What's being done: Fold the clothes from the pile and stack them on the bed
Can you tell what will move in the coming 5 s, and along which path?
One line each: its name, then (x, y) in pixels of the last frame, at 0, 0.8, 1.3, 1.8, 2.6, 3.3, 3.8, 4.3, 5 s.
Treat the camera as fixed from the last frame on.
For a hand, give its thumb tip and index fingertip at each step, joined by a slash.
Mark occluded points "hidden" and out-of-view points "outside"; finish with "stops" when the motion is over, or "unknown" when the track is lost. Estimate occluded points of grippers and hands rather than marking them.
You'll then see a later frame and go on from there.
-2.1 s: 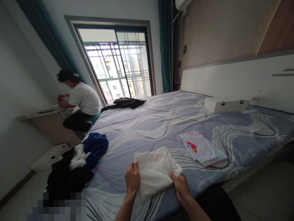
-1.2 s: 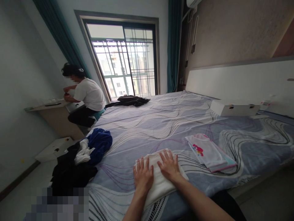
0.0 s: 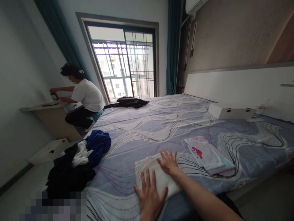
folded cream garment: (157, 176) (159, 177) (201, 164) (210, 146) (207, 146) (207, 149) (208, 149) (207, 153) (207, 153)
left hand: (162, 187)/(154, 171) (147, 167)/(146, 168) (179, 156)/(175, 153) (192, 145)/(184, 140) (202, 154)/(195, 144) (205, 162)/(194, 148) (202, 168)/(193, 155) unknown
right hand: (158, 158)/(161, 150) (169, 164)/(170, 161) (207, 157)/(206, 151) (209, 142)/(212, 134) (201, 145)/(203, 139) (196, 139)/(198, 134) (203, 150)/(201, 142) (150, 169)/(151, 159) (134, 169)/(134, 160)

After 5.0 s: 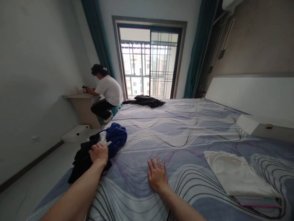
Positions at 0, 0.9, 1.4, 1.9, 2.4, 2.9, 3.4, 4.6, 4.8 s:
white T-shirt with small chest print: (102, 141) (131, 155) (166, 164) (158, 184) (159, 179) (160, 184) (153, 174) (161, 197) (162, 200)
left hand: (104, 147)/(105, 145) (155, 175)/(153, 164) (148, 166)/(148, 164) (132, 200)/(135, 193) (124, 200)/(134, 192) (143, 190)/(143, 173) (129, 146)/(129, 148) unknown
right hand: (148, 170)/(148, 160) (156, 162)/(155, 159) (200, 171)/(200, 167) (192, 186)/(188, 174) (192, 153)/(190, 159) (190, 175)/(188, 163) (201, 158)/(196, 155) (214, 202)/(213, 193) (187, 194)/(182, 177)

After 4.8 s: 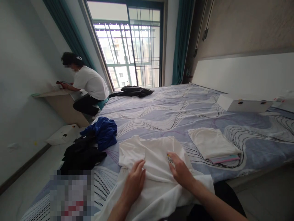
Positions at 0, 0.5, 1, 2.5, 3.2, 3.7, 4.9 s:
white T-shirt with small chest print: (154, 175) (149, 179) (154, 179) (147, 147) (145, 140) (147, 133) (148, 149)
left hand: (141, 172)/(144, 163) (122, 165)/(117, 159) (149, 161)/(149, 151) (127, 123)/(126, 125) (128, 115)/(126, 116) (138, 118)/(138, 115) (113, 176)/(112, 180)
right hand: (172, 165)/(167, 154) (178, 155)/(180, 145) (155, 162)/(152, 152) (164, 119)/(167, 119) (159, 110)/(161, 109) (154, 119)/(156, 115) (196, 156)/(195, 159)

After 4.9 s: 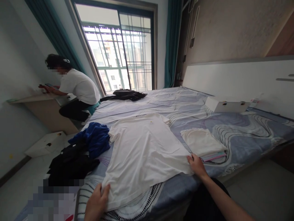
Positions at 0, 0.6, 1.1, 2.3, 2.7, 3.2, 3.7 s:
white T-shirt with small chest print: (142, 153) (145, 163) (145, 164) (144, 149) (143, 148) (138, 148) (138, 147)
left hand: (106, 186)/(105, 190) (97, 206)/(91, 216) (116, 188)/(116, 181) (137, 130)/(135, 126) (130, 125)/(128, 121) (108, 131)/(105, 134) (116, 126)/(116, 126)
right hand: (189, 156)/(188, 159) (198, 167)/(201, 171) (186, 170)/(185, 161) (146, 128)/(148, 123) (145, 123)/(147, 119) stops

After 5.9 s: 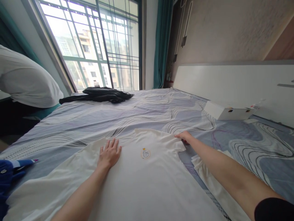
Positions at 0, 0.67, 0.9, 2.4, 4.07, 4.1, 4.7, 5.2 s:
white T-shirt with small chest print: (140, 184) (140, 183) (136, 185) (136, 183) outside outside outside (133, 219)
left hand: (120, 146)/(118, 140) (120, 146)/(119, 140) (120, 146)/(118, 140) (120, 146)/(118, 140) (42, 171)/(38, 167) (43, 171)/(43, 165) (96, 182)/(100, 180) (81, 171)/(85, 160)
right hand: (176, 135)/(179, 135) (172, 129)/(172, 128) (143, 154)/(145, 146) (161, 159)/(168, 148) (166, 164)/(173, 153) stops

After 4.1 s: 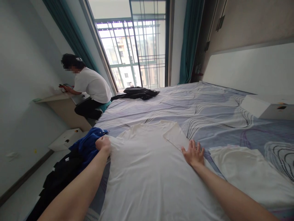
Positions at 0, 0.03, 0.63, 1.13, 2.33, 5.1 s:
white T-shirt with small chest print: (152, 175) (151, 175) (157, 175) (158, 174) (162, 190) outside
left hand: (115, 133)/(113, 132) (116, 133)/(115, 131) (138, 145)/(139, 146) (130, 138)/(131, 134) (140, 170)/(133, 160) unknown

